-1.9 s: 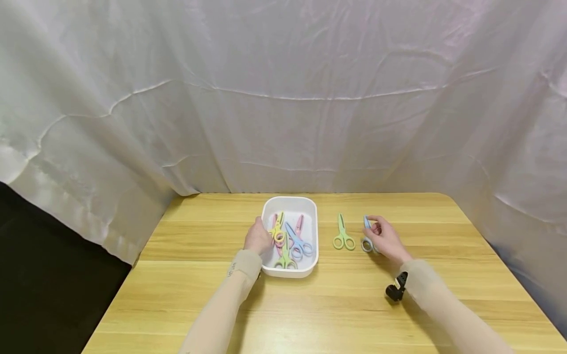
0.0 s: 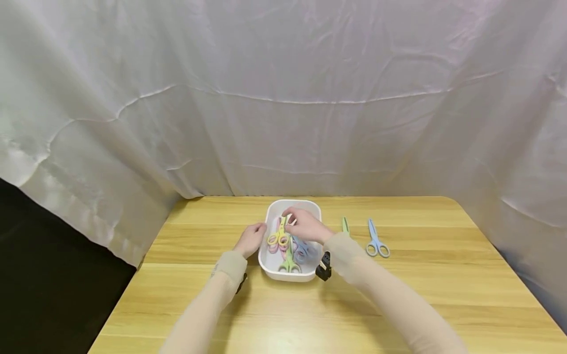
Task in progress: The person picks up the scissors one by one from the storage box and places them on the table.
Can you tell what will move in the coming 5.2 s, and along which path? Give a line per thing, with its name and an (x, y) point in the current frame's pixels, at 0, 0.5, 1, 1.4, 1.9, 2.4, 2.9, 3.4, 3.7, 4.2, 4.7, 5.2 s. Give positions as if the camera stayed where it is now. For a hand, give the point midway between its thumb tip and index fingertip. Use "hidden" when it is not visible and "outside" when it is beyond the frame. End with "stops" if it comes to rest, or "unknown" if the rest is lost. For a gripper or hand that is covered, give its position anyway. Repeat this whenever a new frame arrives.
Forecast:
yellow scissors: (280, 234) (278, 235) (278, 235) (278, 235) (277, 236) (277, 236) (280, 235) (283, 233) (287, 229) (292, 226) (298, 224) (301, 222)
right hand: (286, 222) (278, 229) (277, 238) (277, 239) (276, 244) (276, 244) (280, 244) (283, 240) (286, 234) (290, 234) (292, 228) (297, 222)

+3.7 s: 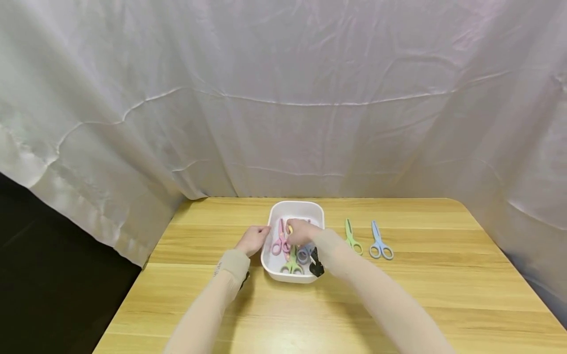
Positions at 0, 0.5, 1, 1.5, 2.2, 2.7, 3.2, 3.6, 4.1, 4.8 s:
yellow scissors: (290, 230) (295, 227) (301, 226) (304, 223) (310, 221) (315, 221) (321, 224) (330, 225) (351, 230) (373, 230)
right hand: (289, 236) (293, 235) (295, 229) (299, 223) (304, 222) (311, 221) (323, 220) (330, 224) (348, 228) (370, 229)

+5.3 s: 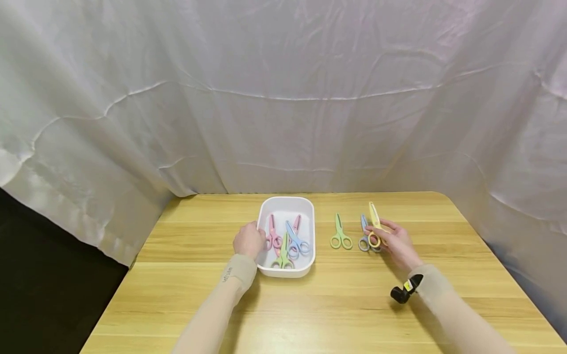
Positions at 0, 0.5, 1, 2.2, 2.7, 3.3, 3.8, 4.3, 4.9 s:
yellow scissors: (376, 225) (391, 226) (399, 226) (398, 234) stops
right hand: (374, 224) (387, 224) (399, 225) (396, 231) (398, 234) stops

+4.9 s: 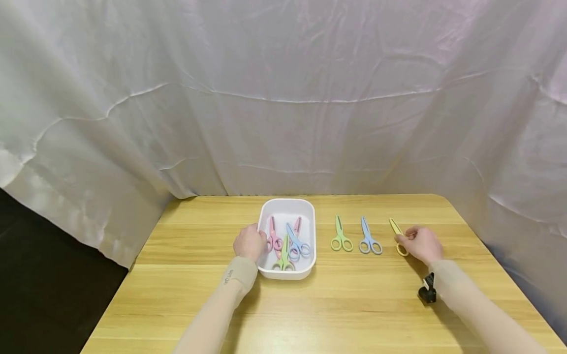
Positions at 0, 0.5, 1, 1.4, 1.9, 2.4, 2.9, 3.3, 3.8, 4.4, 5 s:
right hand: (402, 236) (412, 242) (408, 246) (406, 245) (405, 244) (407, 242) (412, 231) (409, 222) (381, 210) (321, 225) (290, 257)

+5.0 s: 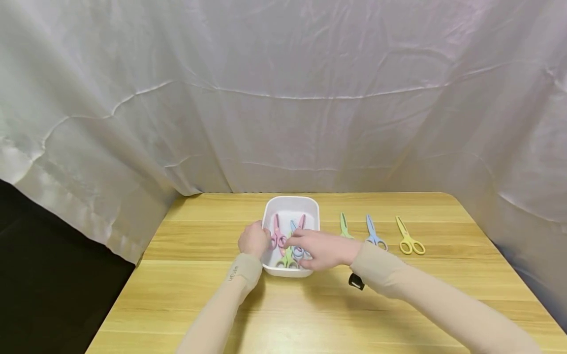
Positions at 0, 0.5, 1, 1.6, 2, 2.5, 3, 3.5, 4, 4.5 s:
right hand: (293, 254) (288, 261) (286, 262) (287, 262) (288, 263) (290, 266) (286, 267) (287, 267) (289, 267) (288, 262)

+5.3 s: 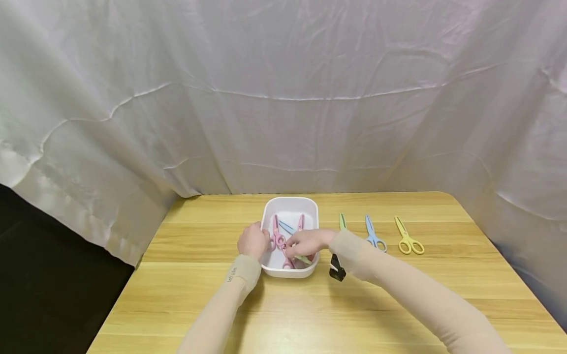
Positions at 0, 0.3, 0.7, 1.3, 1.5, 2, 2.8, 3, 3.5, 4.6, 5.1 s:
light green scissors: (299, 253) (300, 250) (301, 248) (301, 243) (301, 240) (304, 237) (307, 234) (307, 234) (314, 235) (354, 234) (375, 231)
right hand: (290, 257) (295, 255) (297, 253) (300, 246) (301, 243) (303, 241) (309, 233) (310, 233) (317, 235) (355, 232) (377, 230)

